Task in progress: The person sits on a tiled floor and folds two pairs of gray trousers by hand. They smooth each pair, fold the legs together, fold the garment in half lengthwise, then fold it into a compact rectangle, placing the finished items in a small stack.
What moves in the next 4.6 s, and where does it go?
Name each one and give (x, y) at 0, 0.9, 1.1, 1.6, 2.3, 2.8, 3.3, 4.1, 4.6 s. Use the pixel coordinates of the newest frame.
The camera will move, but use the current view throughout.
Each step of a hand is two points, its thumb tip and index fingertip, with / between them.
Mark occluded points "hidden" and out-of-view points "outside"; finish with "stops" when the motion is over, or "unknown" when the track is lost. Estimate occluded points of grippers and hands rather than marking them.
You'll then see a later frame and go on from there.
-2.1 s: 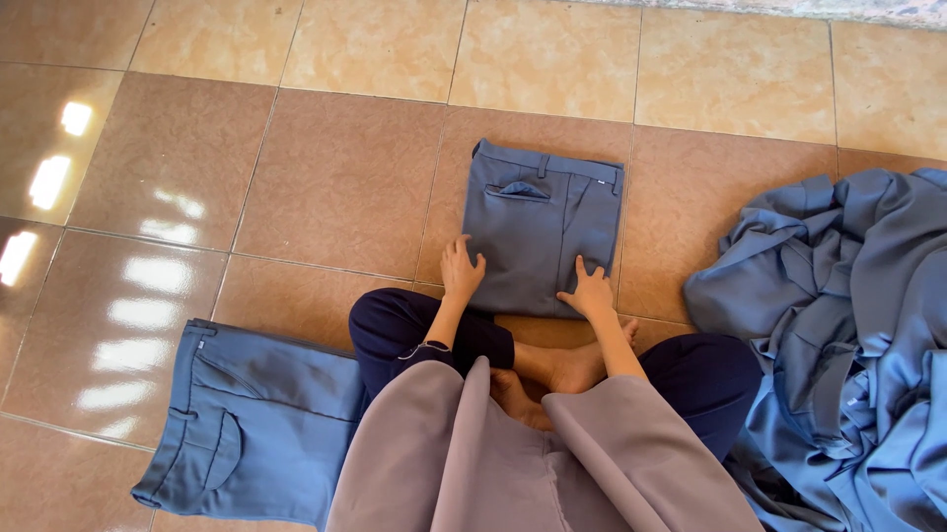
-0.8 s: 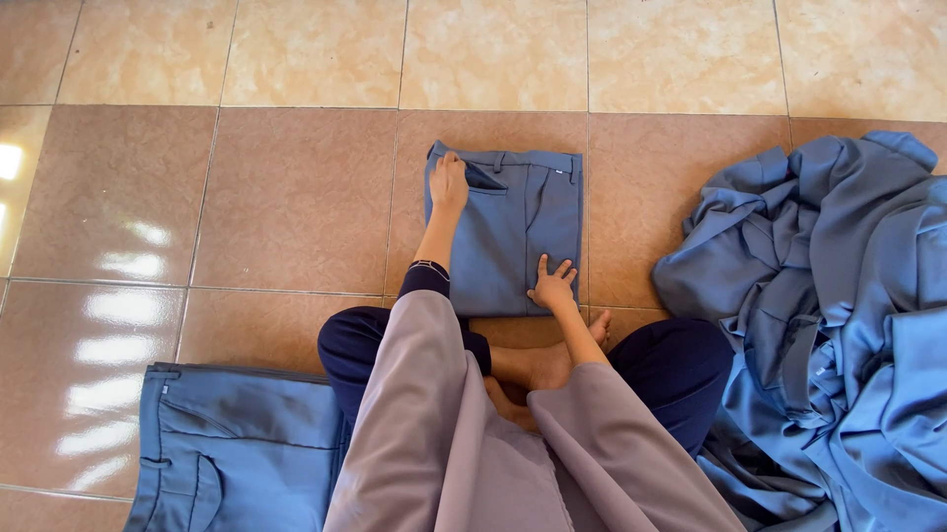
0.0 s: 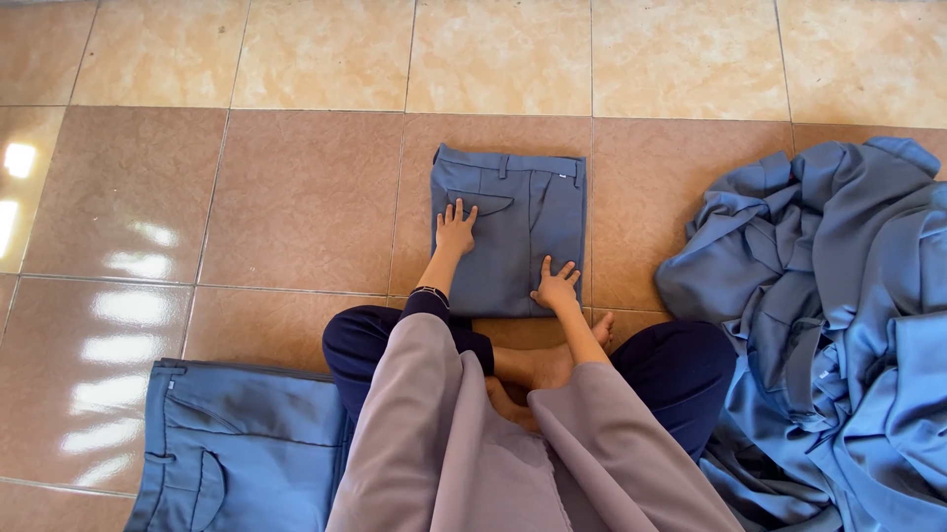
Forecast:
blue-gray trousers: (507, 236) (507, 236) (508, 236) (511, 254) (510, 247) (514, 251) (522, 257) (365, 282) (195, 431)
left hand: (467, 233)/(476, 207) (450, 274)/(421, 260) (452, 277)/(429, 269) (452, 270)/(431, 264) (440, 267)/(430, 264) (446, 260)/(436, 256) (455, 240)/(450, 239) (254, 335)/(271, 331) outside
right hand: (531, 296)/(549, 259) (537, 286)/(569, 255) (551, 282)/(586, 269) (547, 292)/(574, 275) (566, 261)/(586, 258) (564, 281)/(580, 272) (568, 244)/(586, 245) (420, 235)/(431, 217) (216, 357)/(219, 338)

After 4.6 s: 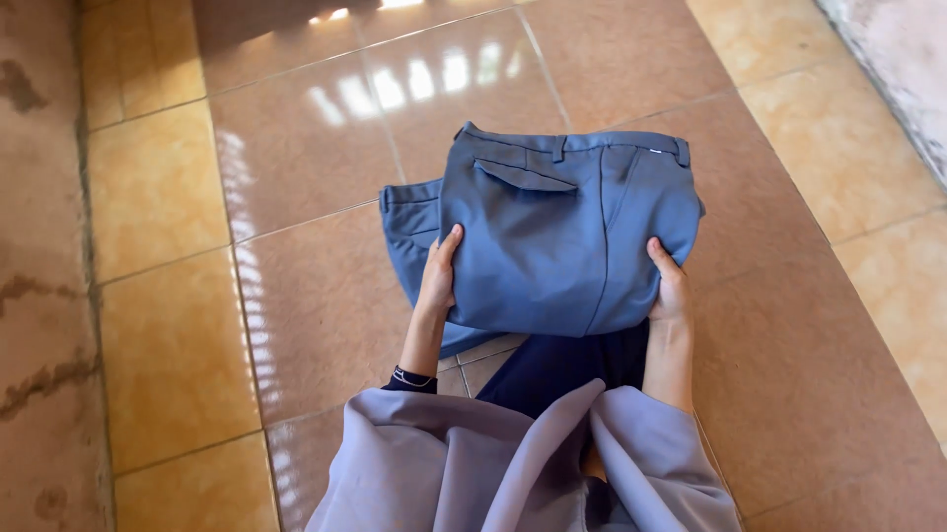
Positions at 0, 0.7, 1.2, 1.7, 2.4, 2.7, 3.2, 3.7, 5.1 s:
blue-gray trousers: (565, 235) (472, 247) (473, 252) (471, 249) (478, 239) stops
left hand: (459, 226)/(454, 233) (431, 280)/(404, 283) (413, 242)/(409, 253) (405, 239)/(392, 233) (470, 257)/(441, 235) unknown
right hand: (657, 233)/(657, 221) (531, 272)/(554, 242) (542, 270)/(565, 234) (537, 263)/(560, 224) (507, 260)/(525, 236) (507, 260)/(526, 235) (510, 259)/(527, 232) (589, 243)/(616, 215) outside

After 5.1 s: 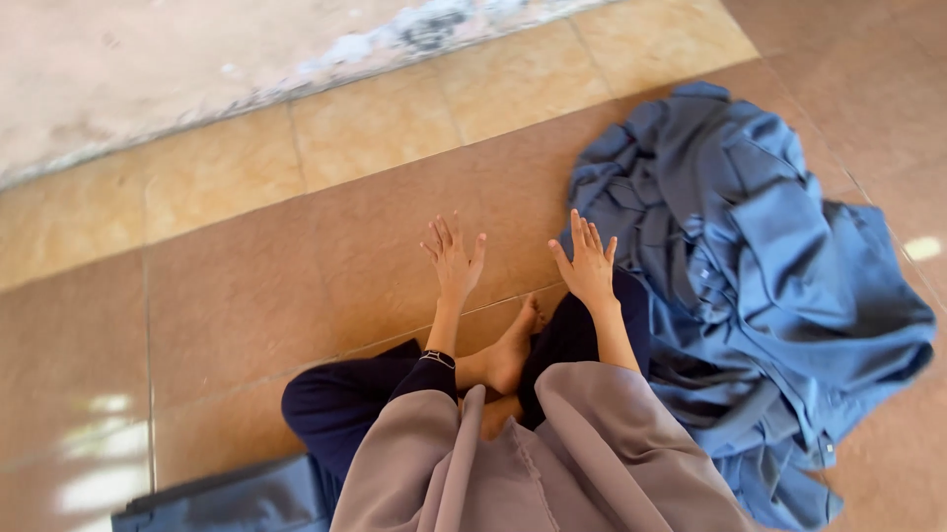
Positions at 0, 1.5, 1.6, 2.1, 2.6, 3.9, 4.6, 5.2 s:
blue-gray trousers: hidden (804, 273) (810, 272) (803, 309) (727, 255) (519, 219) (397, 258) (409, 253)
left hand: (485, 237)/(456, 212) (717, 294)/(708, 270) (718, 291)/(709, 269) (716, 315)/(705, 299) (652, 239)/(646, 224) (471, 262)/(454, 235) (360, 290)/(313, 305) (443, 320)/(420, 289)
right hand: (550, 243)/(574, 211) (761, 296)/(758, 296) (774, 299)/(770, 298) (675, 331)/(675, 336) (720, 323)/(828, 296) (525, 229)/(523, 233) (437, 294)/(450, 255) (441, 289)/(459, 262)

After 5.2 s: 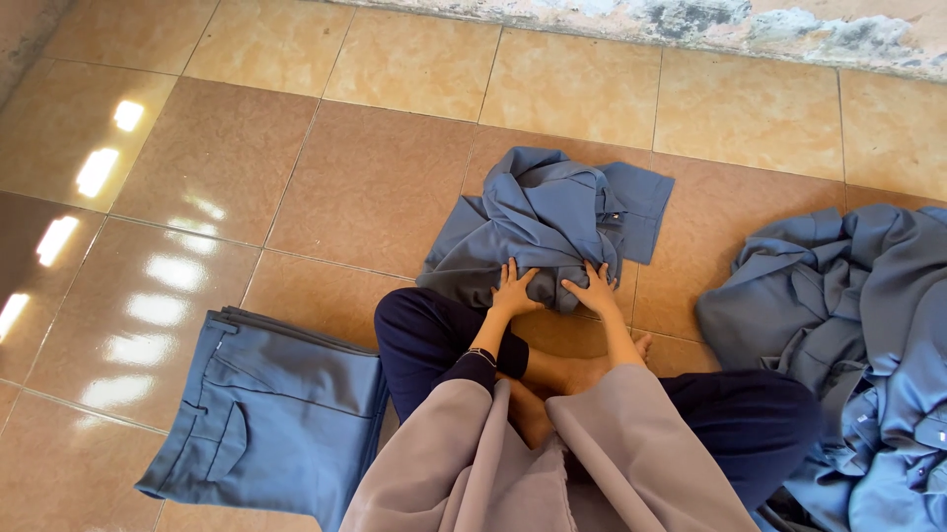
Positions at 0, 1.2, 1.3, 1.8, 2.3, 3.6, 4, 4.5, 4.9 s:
left hand: (545, 308)/(539, 267) (571, 313)/(550, 267) (572, 307)/(550, 272) (553, 279)/(552, 263) (501, 220)/(503, 204) (551, 274)/(539, 236) (514, 241)/(518, 248) (500, 260)/(490, 261) (483, 254)/(481, 235)
right hand: (559, 279)/(585, 262) (557, 275)/(582, 254) (557, 275)/(582, 254) (573, 272)/(588, 255) (602, 244)/(606, 237) (592, 268)/(601, 251) (599, 289)/(615, 258) (633, 255)/(631, 232) (630, 246)/(644, 240)

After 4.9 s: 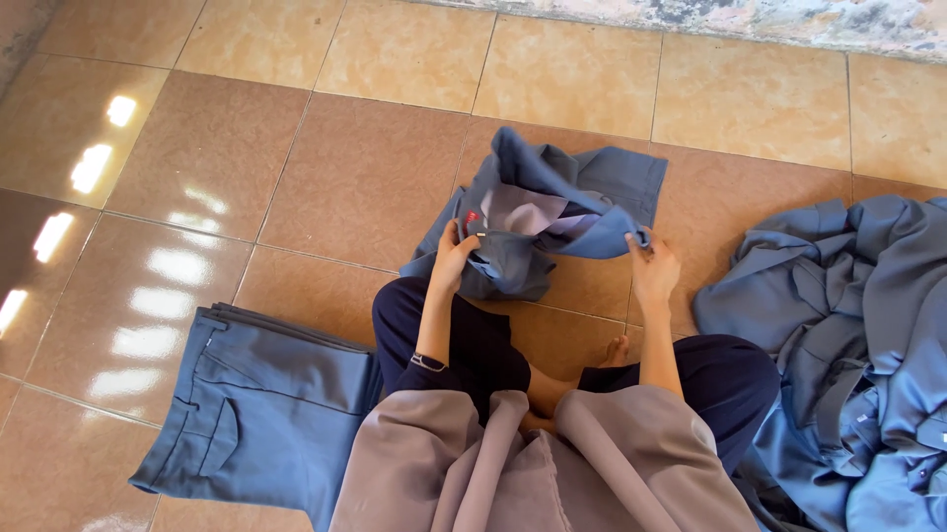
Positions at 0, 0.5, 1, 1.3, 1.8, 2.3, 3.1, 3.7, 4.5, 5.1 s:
blue-gray trousers: (536, 214) (530, 219) (524, 217) (518, 217) (527, 217) (527, 214) (632, 203) (591, 244) (581, 243) (502, 201)
left hand: (476, 246)/(475, 227) (499, 230)/(499, 205) (506, 213)/(481, 191) (478, 215)/(446, 179) (465, 210)/(451, 174) (484, 226)/(473, 190) (474, 190)/(468, 164) (494, 214)/(480, 192) (511, 220)/(511, 213) (453, 136)/(453, 136)
right hand: (626, 237)/(641, 231) (571, 210)/(588, 209) (534, 261)/(538, 222) (545, 285)/(543, 248) (559, 269)/(554, 267) (521, 285)/(536, 272) (758, 215)/(782, 210) (604, 260)/(607, 260) (602, 251)/(601, 245) (626, 244)/(628, 241)

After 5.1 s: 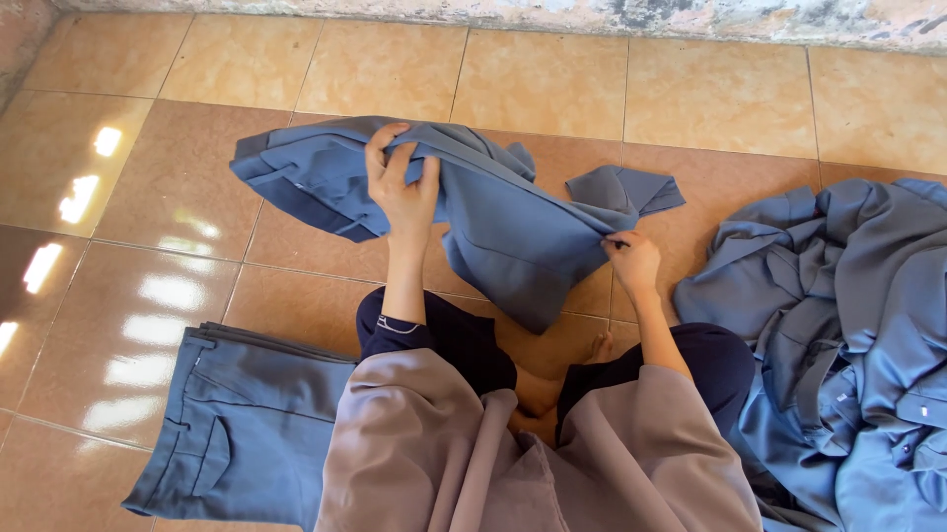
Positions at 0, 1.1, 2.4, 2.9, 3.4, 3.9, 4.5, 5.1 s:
blue-gray trousers: (481, 207) (527, 208) (556, 230) (473, 217) (458, 219) (449, 217) stops
left hand: (422, 144)/(421, 144) (415, 157)/(413, 144) (538, 302)/(534, 263) (409, 254)/(392, 237) (506, 292)/(492, 245) (472, 272)/(453, 234) (501, 259)/(493, 258) (500, 276)/(492, 273)
right hand: (606, 242)/(608, 239) (704, 191)/(704, 189) (602, 283)/(603, 256) (613, 288)/(620, 263) (605, 307)/(611, 268) (589, 295)/(602, 271) (600, 295)/(610, 267) (591, 308)/(621, 300)

